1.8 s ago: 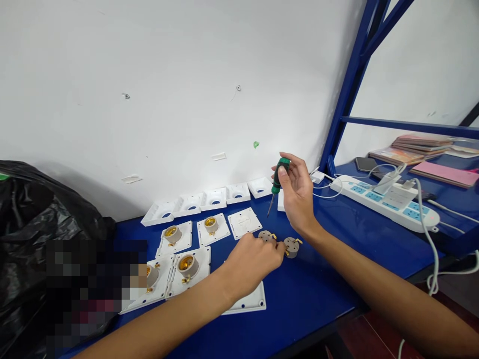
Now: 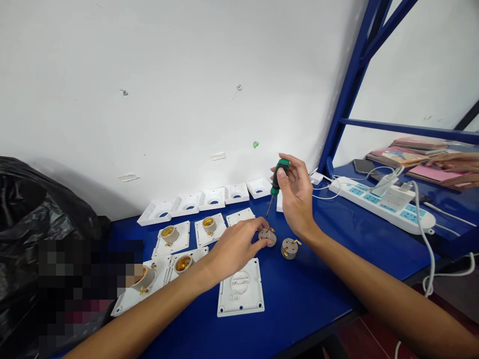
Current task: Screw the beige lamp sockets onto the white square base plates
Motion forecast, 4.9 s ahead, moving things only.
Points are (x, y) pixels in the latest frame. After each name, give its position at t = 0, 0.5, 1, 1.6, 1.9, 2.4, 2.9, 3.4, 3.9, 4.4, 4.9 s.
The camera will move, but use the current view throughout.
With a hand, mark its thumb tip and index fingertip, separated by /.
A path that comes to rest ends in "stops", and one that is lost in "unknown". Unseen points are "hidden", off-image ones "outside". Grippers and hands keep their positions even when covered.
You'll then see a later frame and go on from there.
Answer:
green and black screwdriver: (277, 181) (276, 182) (275, 183) (253, 210) (245, 207) (250, 206) (246, 217) (206, 245) (191, 264) (193, 266) (189, 269)
white square base plate: (240, 287) (240, 287) (240, 287) (238, 280) (246, 264) (229, 266) stops
beige lamp socket: (183, 264) (183, 264) (183, 264) (183, 264) (183, 264) (183, 264) (186, 275) (207, 292) (208, 300) stops
white square base plate: (186, 268) (186, 268) (186, 268) (186, 268) (186, 268) (186, 268) (192, 284) (213, 301) (216, 312) (215, 314) (212, 316)
left hand: (271, 240)/(270, 233) (276, 243)/(278, 232) (248, 273)/(250, 259) (249, 308)/(246, 279) (259, 285)/(255, 263) (236, 273)/(238, 256) (198, 277)/(198, 270) (224, 306)/(215, 287) (227, 309)/(215, 296) (226, 308)/(213, 298) (222, 307)/(212, 301)
right hand: (278, 170)/(278, 156) (278, 170)/(277, 157) (276, 174)/(276, 159) (250, 204)/(249, 189) (244, 207)/(244, 193) (248, 203)/(249, 189) (247, 209)/(248, 193) (213, 242)/(211, 219) (196, 272)/(175, 251) (196, 274)/(176, 250) (182, 275)/(168, 263)

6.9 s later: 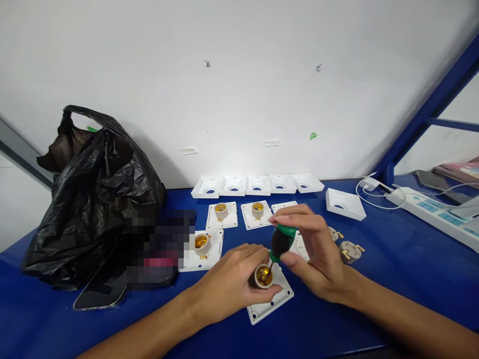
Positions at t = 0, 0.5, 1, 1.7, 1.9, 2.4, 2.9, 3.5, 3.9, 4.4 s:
green and black screwdriver: (280, 243) (277, 243) (274, 235) (275, 242) (277, 240) (272, 236) (273, 234) (276, 235) (282, 230) (282, 236)
left hand: (277, 287)/(267, 276) (276, 288)/(267, 277) (277, 289)/(266, 278) (276, 292)/(276, 269) (276, 291)/(276, 270) (276, 290)/(271, 275) (276, 292)/(269, 275) (276, 292)/(269, 278) (277, 293)/(263, 279) (277, 293)/(265, 279)
right hand: (280, 253)/(278, 221) (275, 259)/(272, 227) (276, 248)/(271, 217) (275, 256)/(279, 225) (276, 255)/(280, 224) (275, 246)/(268, 220) (279, 245)/(268, 215) (276, 241)/(264, 213) (276, 236)/(272, 207) (274, 244)/(271, 214)

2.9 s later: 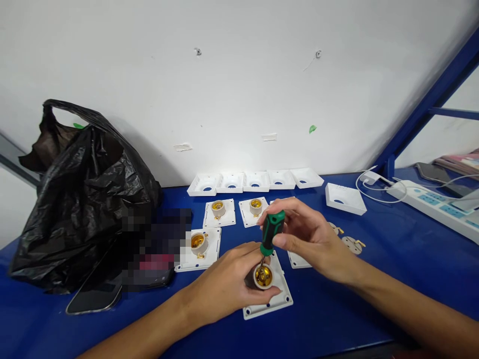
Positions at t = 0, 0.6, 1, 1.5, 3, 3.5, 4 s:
green and black screwdriver: (270, 233) (273, 234) (280, 229) (280, 235) (275, 242) (282, 220) (332, 172)
beige lamp socket: (262, 276) (262, 276) (261, 276) (261, 276) (263, 279) (259, 265) (279, 232)
white square base plate: (266, 289) (266, 290) (266, 289) (266, 289) (267, 289) (266, 278) (266, 278)
left hand: (275, 290)/(267, 274) (275, 290)/(267, 277) (276, 291)/(262, 278) (276, 291)/(263, 277) (278, 301)/(275, 279) (276, 285)/(268, 267) (284, 247)/(277, 230)
right hand: (277, 245)/(265, 213) (274, 240)/(260, 211) (274, 235)/(268, 205) (272, 244)/(267, 212) (279, 253)/(258, 227) (291, 224)/(277, 199) (336, 167)/(339, 147)

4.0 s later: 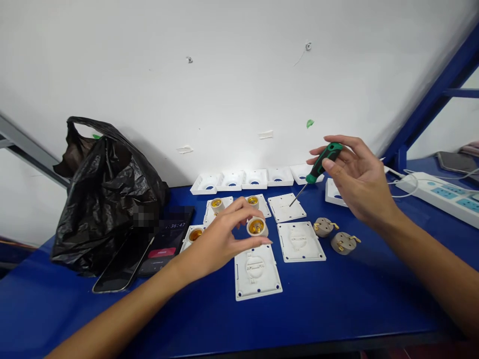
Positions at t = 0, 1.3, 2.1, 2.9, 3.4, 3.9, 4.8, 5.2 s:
green and black screwdriver: (317, 169) (363, 151) (380, 143) (315, 186) (300, 204) (300, 207) stops
beige lamp socket: (257, 227) (333, 206) (335, 212) (328, 213) hidden hidden hidden hidden
white square base plate: (257, 270) (257, 270) (257, 270) (257, 270) (255, 270) (252, 254) stops
left hand: (271, 242)/(267, 226) (331, 211)/(335, 208) (327, 217)/(334, 205) (256, 252)/(255, 230) (256, 306)/(257, 251) (250, 281)/(258, 244) (249, 282)/(257, 244) (254, 278)/(259, 232)
right hand: (320, 163)/(324, 143) (358, 147)/(365, 129) (373, 139)/(382, 121) (312, 182)/(319, 160) (296, 207)/(298, 183) (298, 210)/(301, 188) stops

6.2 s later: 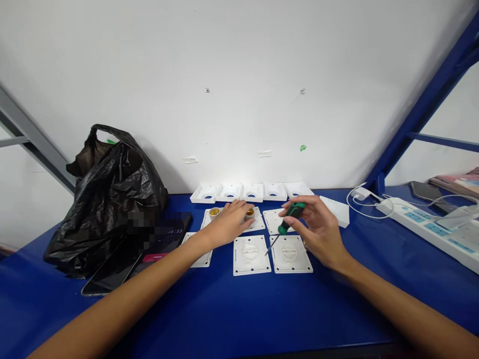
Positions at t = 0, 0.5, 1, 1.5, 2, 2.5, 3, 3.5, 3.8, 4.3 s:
green and black screwdriver: (288, 220) (280, 217) (293, 206) (294, 210) (287, 196) (278, 228) (271, 241) (261, 236) (266, 237) (262, 239)
white square base plate: (251, 255) (251, 255) (251, 255) (248, 221) (244, 223) stops
beige lamp socket: (249, 212) (247, 258) (251, 247) (253, 255) (252, 255) (256, 273) stops
white square base plate: (251, 219) (251, 269) (252, 257) (254, 261) (253, 261) (259, 283) stops
left hand: (255, 217)/(256, 210) (254, 262)/(261, 241) (256, 258)/(262, 242) (259, 232)/(262, 227) (256, 249)/(257, 237) (262, 285)/(255, 269) stops
right hand: (286, 218)/(290, 204) (274, 222)/(280, 212) (287, 209)/(296, 198) (287, 215)/(296, 202) (282, 196)/(286, 174) (281, 229)/(284, 205) (271, 249)/(266, 220) (262, 245)/(252, 207) (267, 241)/(255, 222) (268, 243)/(257, 227)

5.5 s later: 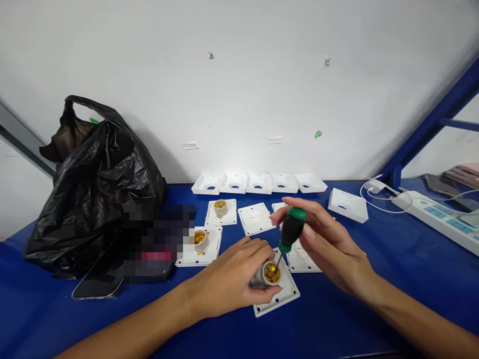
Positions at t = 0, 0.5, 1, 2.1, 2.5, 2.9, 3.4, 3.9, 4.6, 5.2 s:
green and black screwdriver: (290, 231) (291, 233) (287, 237) (287, 240) (288, 236) (286, 241) (285, 243) (285, 241) (286, 242) (289, 238)
left hand: (276, 289)/(271, 273) (274, 290)/(270, 273) (275, 290)/(274, 271) (277, 288)/(275, 273) (275, 287)/(274, 271) (275, 285)/(276, 273) (274, 287)/(282, 264) (276, 288)/(276, 272) (277, 290)/(275, 273) (276, 290)/(277, 267)
right hand: (299, 238)/(284, 209) (300, 239)/(287, 212) (292, 245)/(280, 210) (284, 263)/(277, 217) (282, 258)/(287, 211) (283, 263)/(285, 216) (283, 261)/(279, 215) (288, 258)/(280, 216) (293, 256)/(282, 222) (293, 242)/(284, 215)

